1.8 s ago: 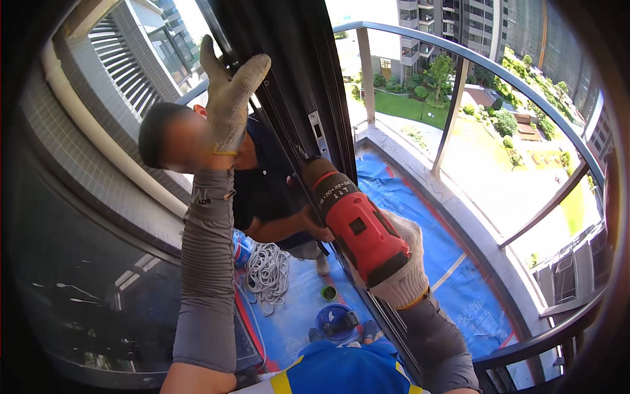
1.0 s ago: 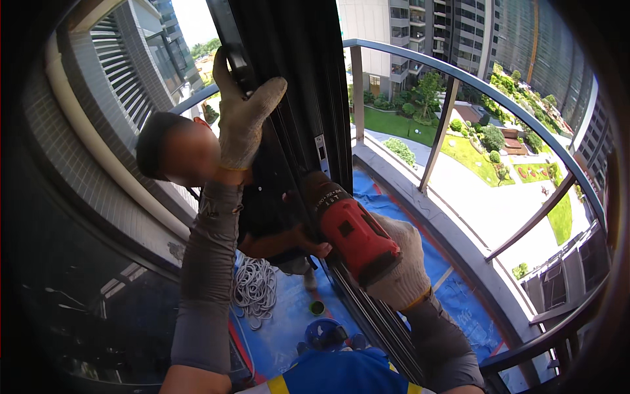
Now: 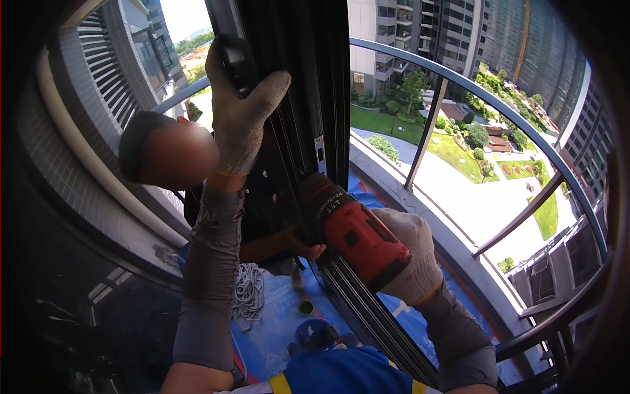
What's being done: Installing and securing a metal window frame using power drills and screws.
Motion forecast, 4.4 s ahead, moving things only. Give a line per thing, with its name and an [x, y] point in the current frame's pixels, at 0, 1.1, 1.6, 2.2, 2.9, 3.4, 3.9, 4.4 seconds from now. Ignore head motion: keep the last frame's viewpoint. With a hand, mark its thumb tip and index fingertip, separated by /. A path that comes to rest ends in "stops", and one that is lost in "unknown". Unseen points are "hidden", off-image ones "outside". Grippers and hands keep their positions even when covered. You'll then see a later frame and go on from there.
red cordless drill: [356, 234] [373, 238] hidden hidden hidden hidden [476, 220] [470, 202]
left hand: [282, 75]/[229, 39] [297, 87]/[238, 40] outside unknown
right hand: [347, 258]/[366, 234] [364, 263]/[375, 232] unknown

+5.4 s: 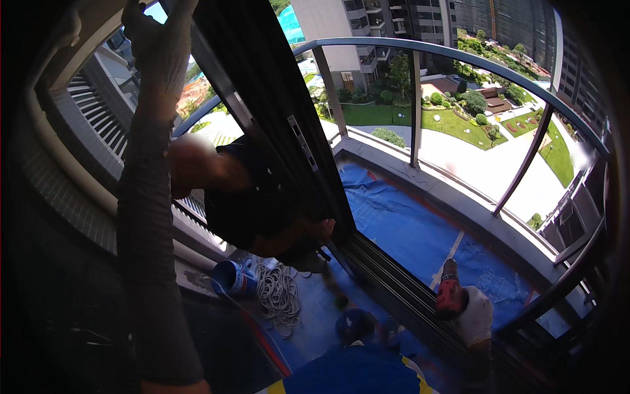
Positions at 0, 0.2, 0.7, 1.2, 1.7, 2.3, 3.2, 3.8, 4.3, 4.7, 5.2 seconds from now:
red cordless drill: [450, 294] [461, 338] [488, 362] hidden hidden hidden hidden hidden hidden hidden hidden
left hand: [176, 0]/[130, 1] [270, 178]/[252, 129] [300, 338]/[300, 326] [311, 344]/[310, 338] [345, 344]/[345, 340] [326, 343]/[326, 340] [318, 352]/[316, 348] [331, 317]/[329, 317] [340, 301]/[339, 302] [340, 301]/[339, 301] [344, 300]/[344, 302]
right hand: [454, 304]/[464, 292] [464, 353]/[473, 342] [487, 380]/[502, 366] unknown

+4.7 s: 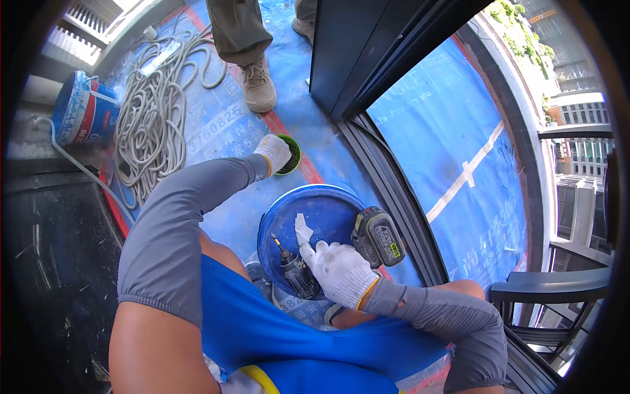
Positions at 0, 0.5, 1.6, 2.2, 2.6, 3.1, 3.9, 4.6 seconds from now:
black impact driver with grey-green battery: [333, 260] [362, 275] [408, 175] [381, 169] [390, 168] [387, 159] [386, 153] [383, 152]
long metal screw: hidden hidden [366, 109] [349, 119] [350, 122] [341, 120] stops
left hand: [280, 156]/[277, 157] [298, 159]/[298, 165] [382, 116]/[391, 124] [357, 123]/[362, 130] [355, 124]/[363, 130] [349, 126]/[355, 132] stops
right hand: [328, 270]/[313, 244] [364, 290]/[348, 252] [399, 183]/[397, 173] [370, 172]/[369, 163] [387, 176]/[390, 160] [379, 164]/[381, 152] [379, 160]/[382, 147] [376, 157]/[379, 144]

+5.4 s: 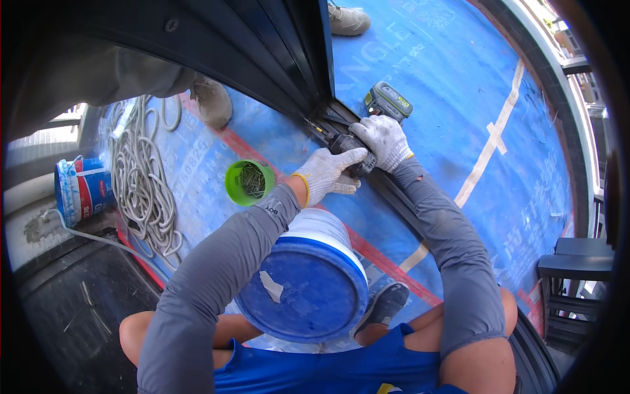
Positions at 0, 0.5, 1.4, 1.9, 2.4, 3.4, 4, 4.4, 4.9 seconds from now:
black impact driver with grey-green battery: [361, 138] [360, 138] [356, 132] [359, 132] [384, 148] [392, 213] [394, 211] stops
left hand: [365, 153]/[362, 164] [360, 148]/[358, 157] [351, 137]/[351, 149] [350, 139]/[351, 148] [252, 161]/[252, 161] [261, 178]/[256, 178] [262, 174]/[260, 176] [257, 180]/[255, 180] [241, 183]/[242, 180]
right hand: [357, 150]/[358, 132] [356, 148]/[355, 131] [350, 140]/[349, 124] [351, 137]/[342, 117] [379, 156]/[369, 136] [390, 234]/[381, 212] [389, 234]/[383, 214] [392, 230]/[386, 210] [394, 229]/[386, 208]

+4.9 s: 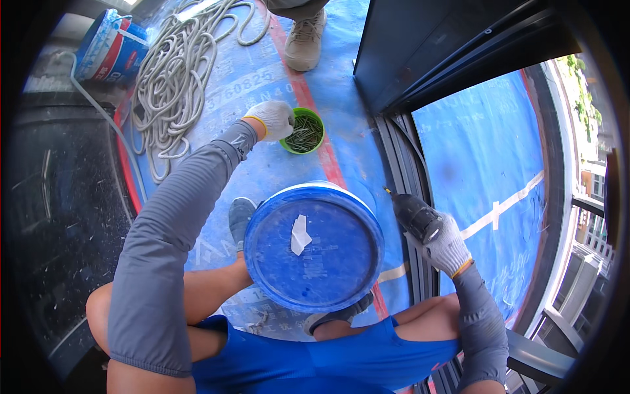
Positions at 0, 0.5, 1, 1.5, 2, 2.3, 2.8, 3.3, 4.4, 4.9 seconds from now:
black impact driver with grey-green battery: [418, 220] [418, 218] [416, 219] [415, 218] [414, 218] [416, 218] [418, 212] [382, 261] [325, 265] [322, 264]
small bunch of metal screws: hidden hidden hidden [295, 135] [292, 131] [291, 128] [288, 123] hidden hidden hidden
left hand: [287, 128]/[287, 127] [294, 127]/[296, 126] [285, 124]/[291, 124] [285, 133]/[287, 135] [311, 128]/[307, 130] [300, 126]/[297, 123] [288, 127]/[284, 122] [302, 135]/[309, 129] [291, 142]/[296, 136] [289, 138]/[291, 132]
right hand: [410, 236]/[410, 217] [412, 233]/[410, 214] [411, 233]/[407, 217] [409, 234]/[405, 218] [406, 234]/[406, 214] [407, 233]/[406, 212] [408, 229]/[406, 212] [378, 300]/[385, 249] [314, 294]/[339, 238] [312, 293]/[337, 235]

